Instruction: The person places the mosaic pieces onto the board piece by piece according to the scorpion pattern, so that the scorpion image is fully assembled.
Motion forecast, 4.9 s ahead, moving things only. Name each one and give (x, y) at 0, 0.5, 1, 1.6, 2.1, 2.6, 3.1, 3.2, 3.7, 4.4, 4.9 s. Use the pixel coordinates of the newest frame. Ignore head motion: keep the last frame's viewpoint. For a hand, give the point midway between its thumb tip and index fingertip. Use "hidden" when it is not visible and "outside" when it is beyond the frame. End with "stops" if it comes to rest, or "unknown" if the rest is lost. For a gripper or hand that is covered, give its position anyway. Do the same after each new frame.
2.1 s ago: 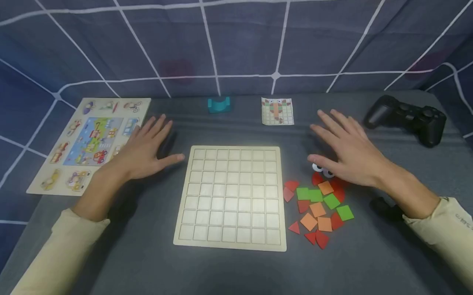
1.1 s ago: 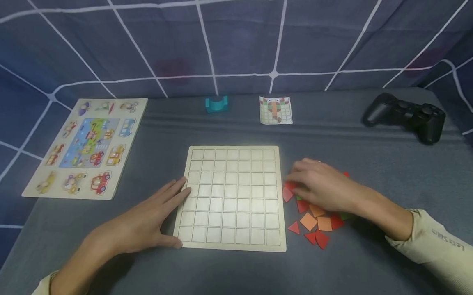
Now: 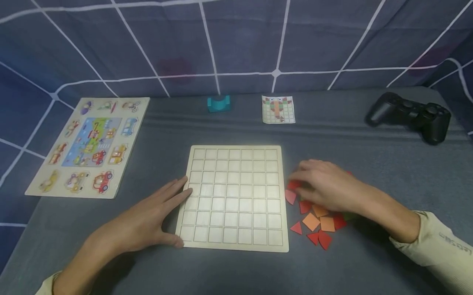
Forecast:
red quarter-circle tile: (293, 185) (288, 179) (278, 175) (268, 165) (226, 152) (210, 153) stops
right hand: (293, 190) (284, 183) (274, 179) (263, 167) (221, 153) (209, 158) (215, 157) (215, 156) (213, 156) (210, 153) (237, 159)

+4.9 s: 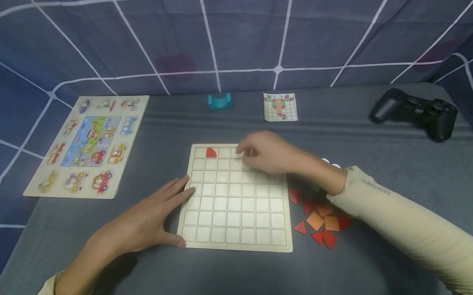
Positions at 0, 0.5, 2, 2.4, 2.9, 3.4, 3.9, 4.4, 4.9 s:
red quarter-circle tile: (293, 196) (293, 196) (293, 185) (264, 171) (216, 166) (200, 160) stops
right hand: (239, 158) (280, 187) (289, 189) (263, 174) (213, 170) (199, 163) (197, 166) (194, 164) (193, 166)

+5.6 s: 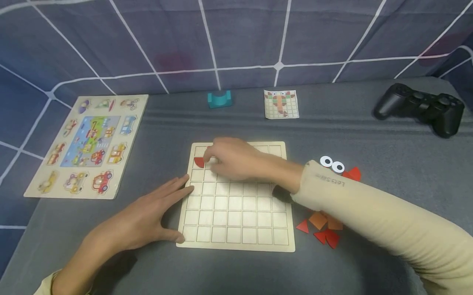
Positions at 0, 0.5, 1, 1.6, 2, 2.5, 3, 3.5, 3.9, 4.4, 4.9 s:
green square tile: hidden hidden (312, 191) (312, 191) (312, 191) (310, 189) (287, 178) (234, 157) (212, 162) stops
right hand: (207, 166) (261, 183) (306, 177) (309, 194) (308, 195) (306, 194) (287, 182) (232, 156) (214, 162) stops

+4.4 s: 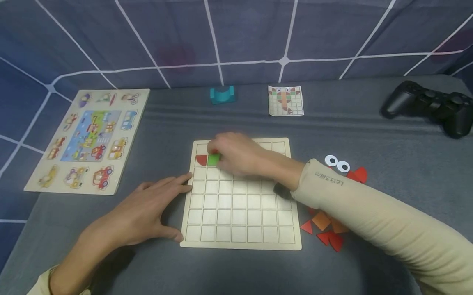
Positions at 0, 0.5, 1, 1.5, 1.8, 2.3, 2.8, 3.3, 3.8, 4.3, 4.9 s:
round white eye tile: (331, 161) (331, 161) (331, 161) (331, 161) (331, 161) (331, 161) (331, 162) (332, 162) (325, 159) (279, 157) (228, 146)
right hand: (216, 162) (216, 162) (221, 159) (271, 175) (299, 180) (328, 164) (329, 163) (329, 164) (321, 162) (276, 160) (223, 147)

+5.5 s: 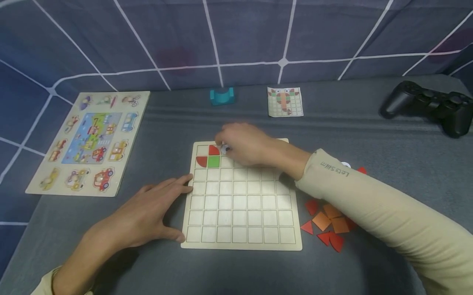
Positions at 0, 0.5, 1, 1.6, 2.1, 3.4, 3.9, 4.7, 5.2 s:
red quarter-circle tile: (329, 175) (329, 175) (329, 175) (329, 175) (327, 176) (319, 169) (275, 164) (227, 159) (227, 161)
right hand: (224, 149) (224, 148) (267, 144) (320, 174) (328, 179) (318, 174) (275, 169) (225, 161) (227, 164)

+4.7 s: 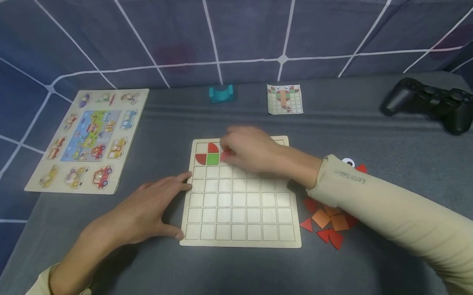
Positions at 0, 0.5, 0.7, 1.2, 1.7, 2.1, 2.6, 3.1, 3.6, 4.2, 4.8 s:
orange square tile: (341, 185) (341, 185) (341, 185) (341, 185) (341, 185) (341, 185) (341, 185) (341, 185) (343, 180) (335, 176) (292, 163)
right hand: (224, 159) (226, 162) (227, 163) (228, 163) (228, 162) (251, 171) (289, 191) (328, 185) (340, 187) (334, 180) (288, 169)

